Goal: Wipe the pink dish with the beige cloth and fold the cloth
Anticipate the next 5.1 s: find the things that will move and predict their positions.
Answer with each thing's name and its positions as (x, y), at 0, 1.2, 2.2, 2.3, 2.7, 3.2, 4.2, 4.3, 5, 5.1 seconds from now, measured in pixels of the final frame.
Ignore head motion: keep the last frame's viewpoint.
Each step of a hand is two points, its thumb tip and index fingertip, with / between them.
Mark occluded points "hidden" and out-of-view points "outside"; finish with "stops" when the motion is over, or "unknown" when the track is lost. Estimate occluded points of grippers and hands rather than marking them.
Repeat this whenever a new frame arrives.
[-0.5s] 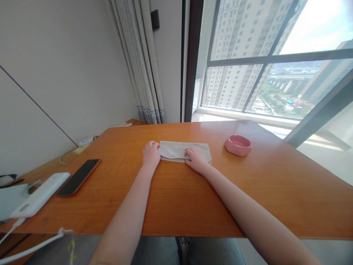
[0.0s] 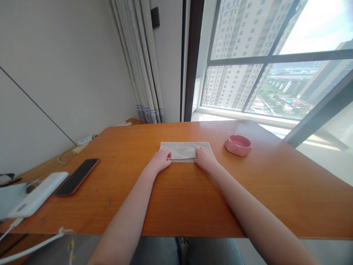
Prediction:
beige cloth: (185, 152) (186, 152) (181, 158) (180, 158) (180, 157) (173, 156) (174, 157) (174, 157) (181, 157) (185, 157)
left hand: (168, 161)/(171, 160) (156, 154)/(159, 154) (168, 153)/(164, 147) (165, 152)/(161, 146) (157, 156)/(154, 158) (150, 156)/(148, 156) (182, 161)/(185, 159) (181, 161)/(184, 159) (180, 157)/(174, 150) (184, 158)/(178, 150)
right hand: (198, 158)/(196, 156) (192, 150)/(193, 147) (190, 153)/(196, 147) (190, 153)/(197, 146) unknown

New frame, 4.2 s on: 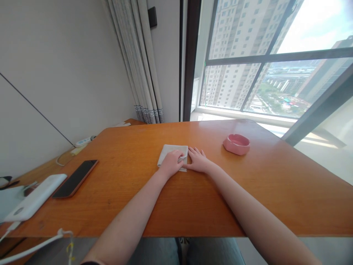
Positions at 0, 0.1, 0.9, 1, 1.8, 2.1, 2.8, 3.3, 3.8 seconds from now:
beige cloth: (173, 157) (173, 157) (180, 157) (184, 157) (236, 171) (256, 175) (262, 176) stops
left hand: (181, 161)/(184, 159) (180, 161)/(183, 159) (179, 157)/(173, 150) (183, 158)/(176, 151) (177, 158)/(175, 151) (176, 158)/(175, 151) (180, 151)/(180, 153) stops

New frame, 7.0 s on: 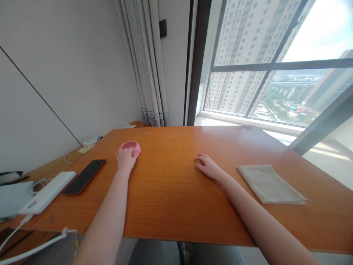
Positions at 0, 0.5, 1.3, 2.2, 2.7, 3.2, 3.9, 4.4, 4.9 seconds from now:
beige cloth: (269, 184) (268, 185) (140, 170) (109, 174) stops
left hand: (138, 154)/(134, 151) (155, 152)/(155, 148) (146, 178)/(153, 167) (179, 160)/(181, 157) (188, 155)/(188, 153) stops
right hand: (196, 165)/(194, 161) (237, 167)/(241, 169) (192, 162)/(192, 162) (189, 154)/(187, 151) (188, 154)/(184, 152) stops

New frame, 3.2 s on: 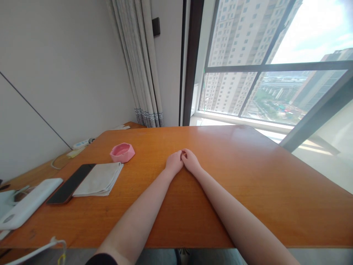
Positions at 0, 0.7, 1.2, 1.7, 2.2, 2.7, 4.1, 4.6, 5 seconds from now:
pink dish: (122, 152) (122, 152) (122, 152) (122, 152) (122, 152) (122, 152) (180, 148) (181, 152) (182, 155)
left hand: (183, 157)/(184, 154) (183, 157)/(184, 155) (183, 157)/(184, 155) (184, 157)/(184, 155) (184, 157)/(184, 155) (182, 157)/(183, 156) (186, 156)/(183, 157) (186, 159)/(185, 160) (139, 159)/(142, 155)
right hand: (183, 155)/(180, 153) (183, 155)/(179, 153) (182, 155)/(179, 153) (182, 155)/(179, 153) (182, 155)/(179, 153) (181, 155)/(178, 154) (189, 146)/(190, 140) (187, 151)/(187, 143) (190, 152)/(187, 146)

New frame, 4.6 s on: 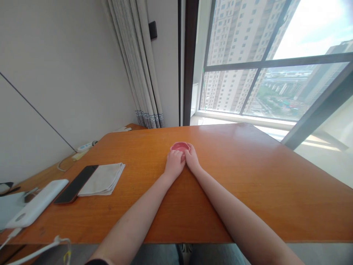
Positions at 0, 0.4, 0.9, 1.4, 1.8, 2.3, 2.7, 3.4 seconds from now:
pink dish: (180, 151) (181, 154) (181, 154) (180, 155) (181, 156) (180, 160) (181, 156) (176, 148)
beige cloth: (103, 180) (103, 180) (107, 178) (122, 183) (141, 170) (183, 147) (185, 141) (181, 150)
left hand: (185, 157)/(185, 159) (140, 159)/(142, 155) (103, 179)/(100, 171) (115, 180)/(113, 176) (135, 165)/(139, 159) (177, 142)/(174, 137) (171, 150)/(171, 150) (175, 148)/(174, 146)
right hand: (186, 151)/(186, 142) (189, 151)/(186, 145) (189, 150)/(186, 146) (187, 147)/(187, 144) (187, 151)/(186, 145) (188, 137)/(182, 139) (187, 144)/(183, 144) (174, 158)/(175, 157)

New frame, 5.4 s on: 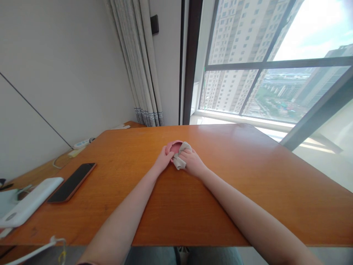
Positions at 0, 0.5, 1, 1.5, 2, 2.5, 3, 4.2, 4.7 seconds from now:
beige cloth: (181, 156) (181, 157) (180, 157) (180, 156) (182, 155) (179, 157) (179, 156) (169, 161) (190, 152)
left hand: (175, 152)/(172, 148) (171, 154)/(171, 147) (172, 154)/(172, 145) (172, 153)/(167, 142) (176, 152)/(162, 140) (174, 149)/(168, 141) (171, 150)/(170, 143) unknown
right hand: (178, 162)/(177, 161) (179, 161)/(177, 162) (177, 160)/(176, 161) (177, 160)/(176, 161) (178, 160)/(175, 159) (179, 160)/(178, 162) (178, 159)/(179, 161) (173, 169)/(165, 160) (189, 153)/(187, 139)

